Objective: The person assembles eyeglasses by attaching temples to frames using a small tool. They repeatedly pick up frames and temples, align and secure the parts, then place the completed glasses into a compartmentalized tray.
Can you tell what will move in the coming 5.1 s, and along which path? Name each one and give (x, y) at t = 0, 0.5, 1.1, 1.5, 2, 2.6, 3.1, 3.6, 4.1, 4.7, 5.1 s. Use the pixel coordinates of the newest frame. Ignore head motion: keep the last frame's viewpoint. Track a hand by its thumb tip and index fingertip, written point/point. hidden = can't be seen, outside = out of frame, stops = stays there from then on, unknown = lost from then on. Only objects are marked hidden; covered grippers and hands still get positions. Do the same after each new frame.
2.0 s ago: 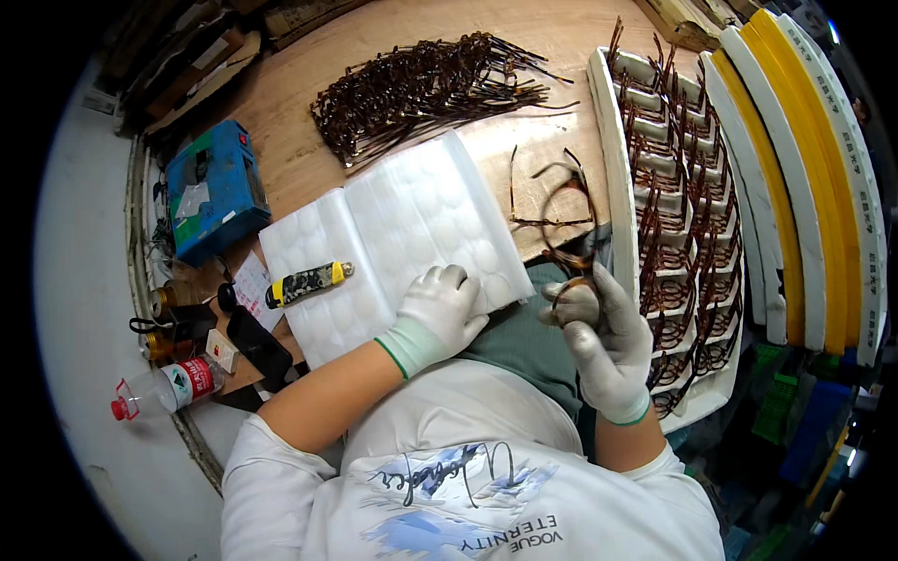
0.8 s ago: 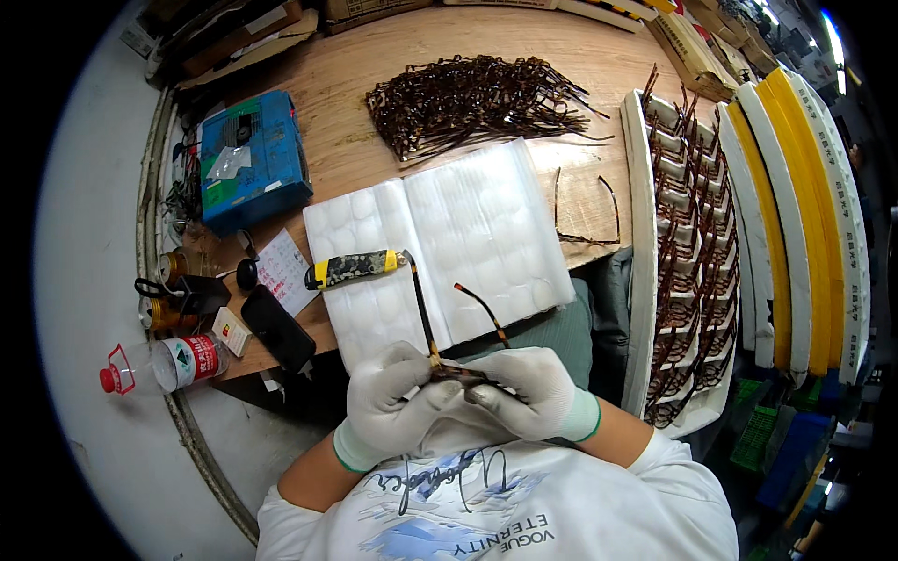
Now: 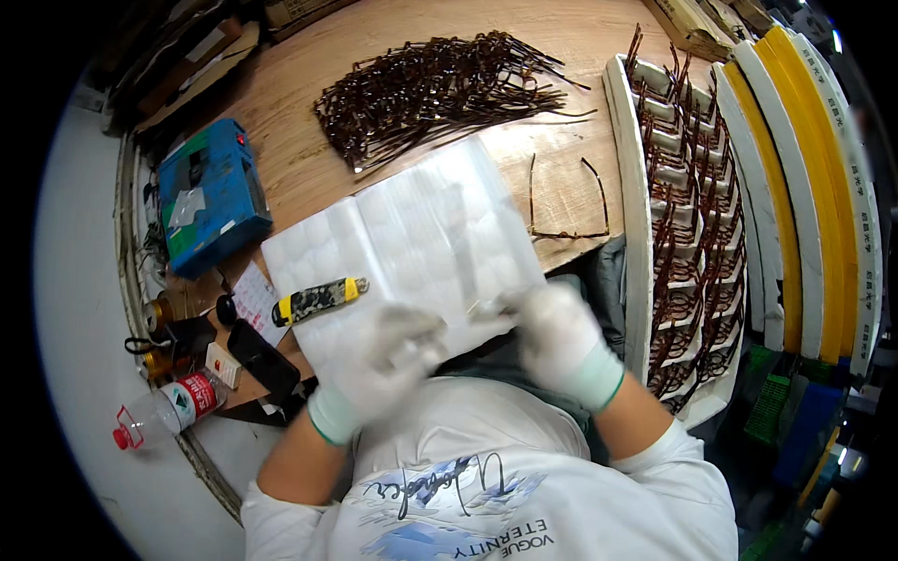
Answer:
tortoiseshell eyeglass frame: (498, 302) (566, 238) (574, 238) stops
tortoiseshell eyeglass frame: hidden (326, 124) (234, 372) (269, 398) (378, 418) (468, 410) (476, 393) (636, 309) (527, 356) (479, 399) (487, 422)
left hand: (429, 345)/(429, 322) (334, 125)/(336, 128) (251, 404)/(251, 376) (279, 421)/(279, 398) (392, 432)/(396, 410) (437, 426)/(448, 407) (453, 408)/(453, 402) (511, 319)/(504, 296) (496, 374)/(486, 354) (462, 416)/(472, 405) (478, 438)/(482, 417)
right hand: (528, 324)/(507, 298) (575, 250)/(568, 224) (347, 391)/(336, 372) (357, 420)/(330, 411) (411, 407)/(405, 388) (489, 429)/(495, 411) (500, 407)/(523, 344) (633, 368)/(635, 333) (519, 404)/(523, 341) (498, 425)/(483, 404) (507, 431)/(492, 416)

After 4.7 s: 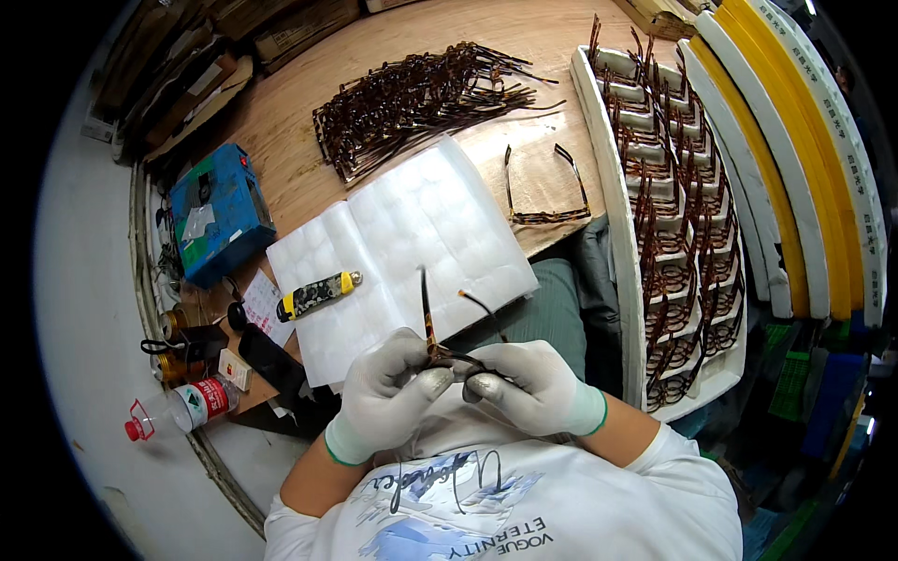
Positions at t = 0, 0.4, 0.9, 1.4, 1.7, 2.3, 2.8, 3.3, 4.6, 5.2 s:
tortoiseshell eyeglass frame: (550, 219) (550, 219) (550, 219) (550, 219) (549, 238) (710, 387) (704, 374) (727, 371) hidden hidden
tortoiseshell eyeglass frame: (549, 212) (549, 212) (549, 212) (549, 212) (550, 231) (712, 385) (706, 372) (728, 369) hidden hidden
tortoiseshell eyeglass frame: (453, 356) (460, 375) (475, 359) (537, 231) (544, 247) (708, 388) (703, 377) (727, 373) hidden hidden
white foam compartment tray: (849, 140) (849, 140) (849, 140) (849, 140) (849, 140) hidden hidden hidden (817, 211) (725, 245)
left hand: (441, 376)/(450, 365) (456, 395)/(458, 374) (466, 373)/(468, 355) (446, 360)/(440, 326) (444, 367)/(445, 342) (592, 402)/(569, 386) (617, 400)/(584, 383) (593, 387)/(564, 376) (571, 386)/(568, 367) (526, 399)/(533, 380)
right hand: (477, 386)/(463, 367) (485, 390)/(469, 374) (492, 376)/(465, 350) (545, 234)/(541, 209) (550, 254)/(546, 241) (706, 394)/(706, 379) (705, 382)/(701, 366) (772, 362)/(777, 350) (749, 390)/(762, 391) (647, 389)/(660, 391)

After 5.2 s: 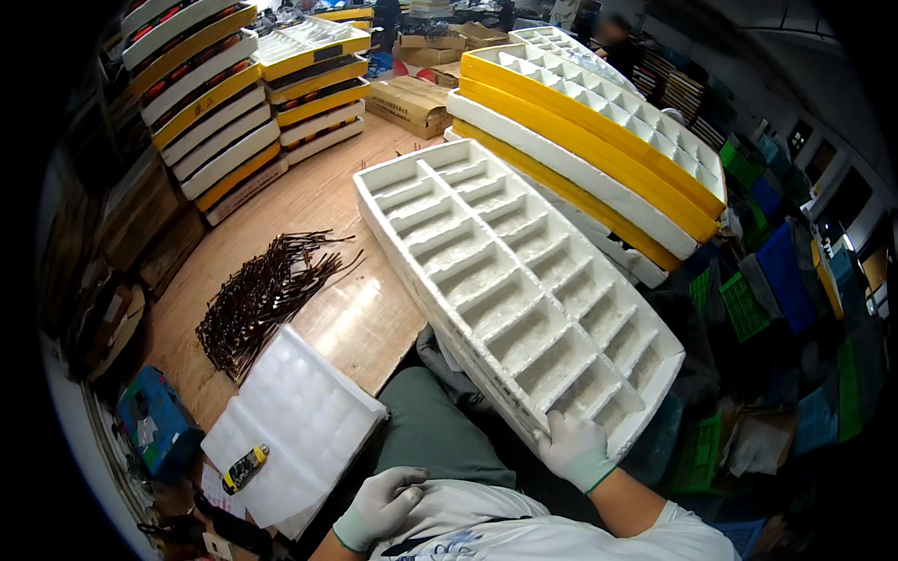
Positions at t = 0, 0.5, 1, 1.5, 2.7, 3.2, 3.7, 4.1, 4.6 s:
white foam compartment tray: (519, 288) (508, 279) (473, 273) stops
yellow and black utility knife: (244, 468) (244, 468) (244, 468) (258, 464) (304, 500) (290, 504) (277, 509) stops
thin white cover sheet: (292, 425) (292, 425) (292, 425) (298, 433) (287, 368) (313, 482) (380, 472) (431, 315) (448, 339)
left hand: (418, 491)/(422, 476) (415, 497)/(418, 479) (297, 478)/(284, 461) (265, 473)/(252, 458) (317, 513)/(303, 496) (286, 483)/(287, 455) (317, 470)/(311, 446) (314, 474)/(314, 455) outside
right hand: (539, 434)/(555, 428) (527, 419)/(545, 411) (413, 440)/(420, 412) (328, 506)/(311, 486) (312, 345)/(309, 337) (315, 537)/(300, 531) (368, 428)/(351, 425) (417, 359)/(425, 321) (413, 321)/(443, 331)

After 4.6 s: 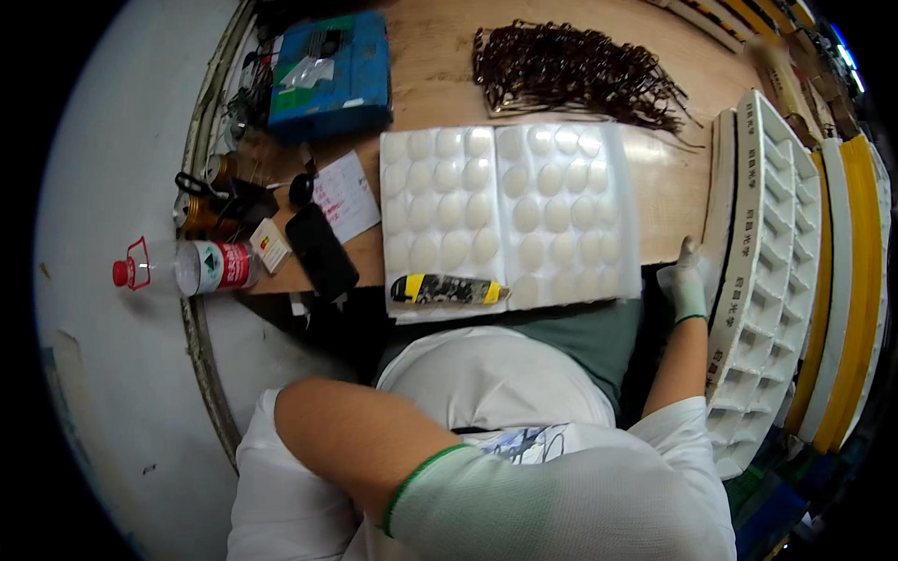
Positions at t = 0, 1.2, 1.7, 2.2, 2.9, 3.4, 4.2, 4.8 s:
tortoiseshell eyeglass frame: hidden (437, 43) (493, 254) (534, 271) (531, 296) (515, 299) (499, 297) (504, 298)
left hand: outside (462, 51)/(439, 52) (482, 258)/(481, 218) (520, 311)/(523, 275) (509, 334)/(512, 305) (488, 333)/(496, 313) (480, 320)/(489, 314) (492, 327)/(503, 296)
right hand: (679, 238)/(675, 265) (474, 167)/(489, 137) (505, 204)/(508, 191) (569, 295)/(584, 263) (553, 313)/(535, 301) (527, 319)/(528, 310) (523, 309)/(531, 308) (518, 324)/(525, 309)

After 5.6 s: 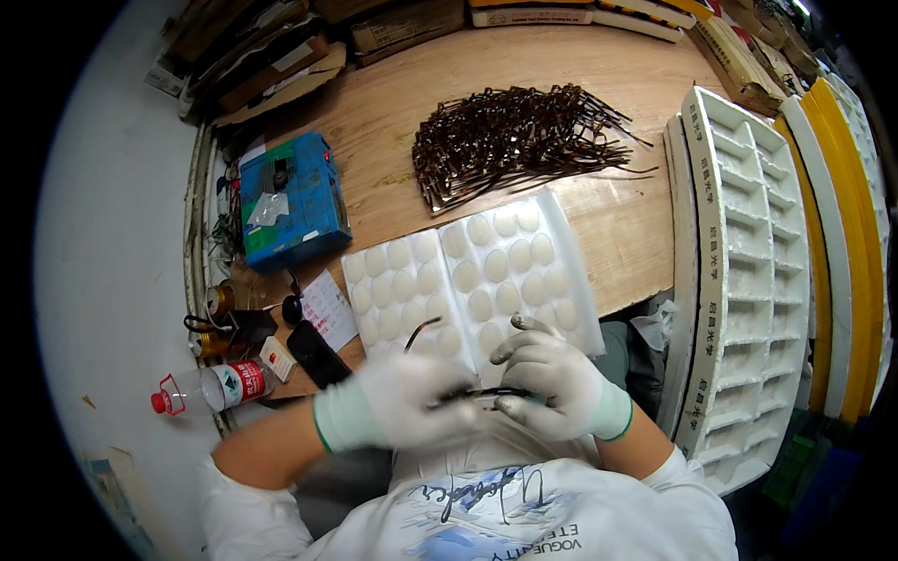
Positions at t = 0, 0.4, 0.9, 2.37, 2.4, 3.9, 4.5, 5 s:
tortoiseshell eyeglass frame: (484, 393) (522, 301) (495, 318) (468, 379) (472, 375) (619, 259) stops
tortoiseshell eyeglass frame: hidden hidden hidden hidden hidden (372, 177) (446, 299) (451, 347)
left hand: (468, 412)/(473, 386) (462, 243)/(445, 231) (474, 341)/(468, 321) (450, 385)/(465, 370) (455, 383)/(466, 368) (368, 169)/(380, 175) (443, 325)/(455, 315) (436, 376)/(449, 368)
right hand: (507, 402)/(509, 390) (575, 334)/(560, 325) (500, 370)/(490, 311) (490, 398)/(486, 384) (492, 394)/(488, 379) (443, 296)/(441, 277) (473, 310)/(469, 287) (472, 361)/(465, 360)

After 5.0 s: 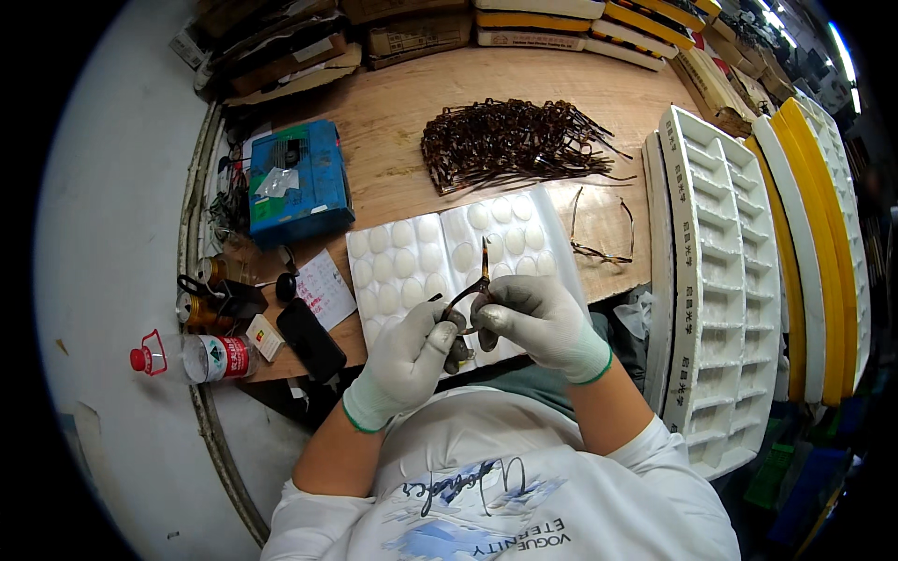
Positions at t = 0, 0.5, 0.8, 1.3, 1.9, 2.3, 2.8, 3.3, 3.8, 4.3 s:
tortoiseshell eyeglass frame: (463, 299) (463, 308) (470, 311) (481, 304) (528, 253) (497, 272) (482, 291) (498, 296) (598, 253) (592, 245)
left hand: (449, 324)/(458, 323) (459, 337)/(465, 334) (460, 336)/(465, 333) (477, 334)/(476, 320) (466, 256)/(455, 251) (475, 288)/(471, 283) (477, 305)/(485, 295) (481, 320)/(485, 306) (403, 161)/(411, 169) (416, 138)/(421, 152)
right hand: (484, 310)/(474, 314) (481, 320)/(487, 334) (489, 329)/(491, 331) (494, 310)/(500, 287) (535, 308)/(534, 250) (497, 314)/(486, 300) (496, 322)/(487, 313) (501, 326)/(500, 314) (601, 269)/(595, 249) (475, 296)/(467, 271)

